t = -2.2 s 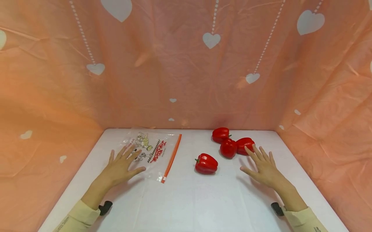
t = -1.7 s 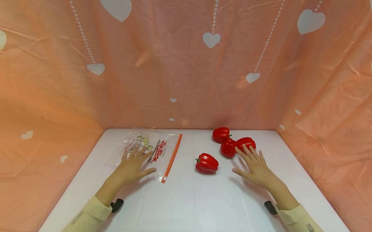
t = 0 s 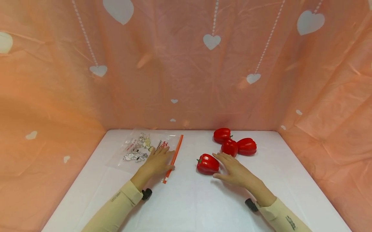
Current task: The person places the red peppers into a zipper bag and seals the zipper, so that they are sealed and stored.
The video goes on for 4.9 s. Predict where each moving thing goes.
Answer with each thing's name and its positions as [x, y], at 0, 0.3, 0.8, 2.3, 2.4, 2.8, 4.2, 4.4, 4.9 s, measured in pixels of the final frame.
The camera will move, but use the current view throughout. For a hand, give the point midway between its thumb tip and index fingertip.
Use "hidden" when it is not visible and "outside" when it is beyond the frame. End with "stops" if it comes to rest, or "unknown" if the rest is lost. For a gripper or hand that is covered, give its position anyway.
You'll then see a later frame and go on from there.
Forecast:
red bell pepper: [208, 164] [208, 164] [208, 165] [193, 158] [191, 157] [188, 153] [180, 152] [179, 151] [175, 151]
left hand: [172, 160] [171, 161] [166, 162] [169, 159] [170, 160] [170, 159] [169, 147] stops
right hand: [212, 166] [212, 167] [212, 167] [196, 160] [194, 159] [191, 155] [184, 153] [182, 152] [178, 151]

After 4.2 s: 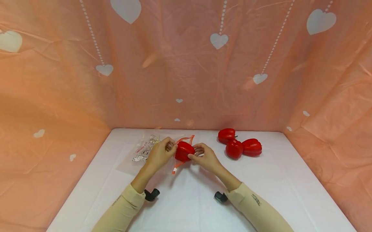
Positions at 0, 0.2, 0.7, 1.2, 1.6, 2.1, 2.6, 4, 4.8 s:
red bell pepper: [184, 151] [183, 151] [179, 151] [171, 154] stops
right hand: [189, 153] [187, 152] [182, 150] [179, 153] [184, 153] [196, 153] [209, 150] [234, 142] [234, 146]

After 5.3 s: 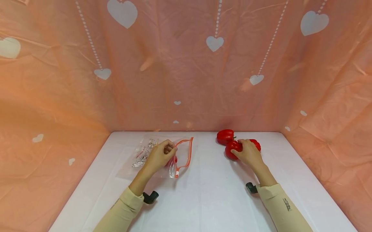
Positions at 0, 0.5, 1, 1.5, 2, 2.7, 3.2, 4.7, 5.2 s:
red bell pepper: [169, 159] [169, 159] [169, 159] [169, 159] [169, 159] [169, 159] hidden [158, 156] [156, 156]
red bell pepper: [234, 151] [230, 150] [220, 151] [212, 151] [200, 155] [189, 157] [184, 160] [175, 158] [172, 156]
right hand: [233, 147] [230, 146] [221, 146] [214, 147] [203, 151] [193, 157] [188, 159] [178, 160] [177, 159]

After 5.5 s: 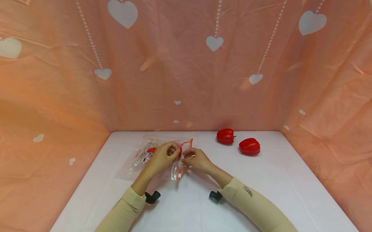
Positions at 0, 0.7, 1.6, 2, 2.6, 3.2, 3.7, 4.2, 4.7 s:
right hand: [180, 158] [195, 157] [219, 153] [228, 151] [241, 145] [247, 142] [248, 142] [249, 144] [250, 146]

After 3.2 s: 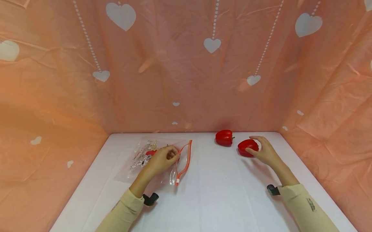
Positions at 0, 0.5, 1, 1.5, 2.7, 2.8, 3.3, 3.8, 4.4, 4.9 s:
red bell pepper: [248, 148] [248, 148] [248, 148] [247, 149] [234, 151] [232, 151] [225, 153] [215, 155] [205, 158] [196, 162]
right hand: [245, 143] [247, 143] [248, 145] [249, 147] [237, 149] [235, 150] [227, 151] [219, 153] [208, 156] [199, 159]

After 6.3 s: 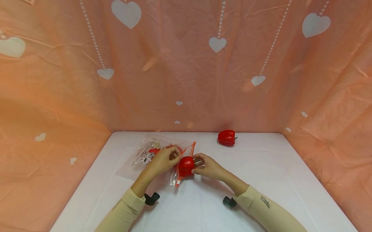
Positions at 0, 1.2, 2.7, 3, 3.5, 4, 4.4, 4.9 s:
red bell pepper: [185, 166] [177, 164] [173, 166] stops
right hand: [190, 165] [184, 165] [188, 162] [194, 160] [209, 154] [220, 146] [225, 141] [229, 136]

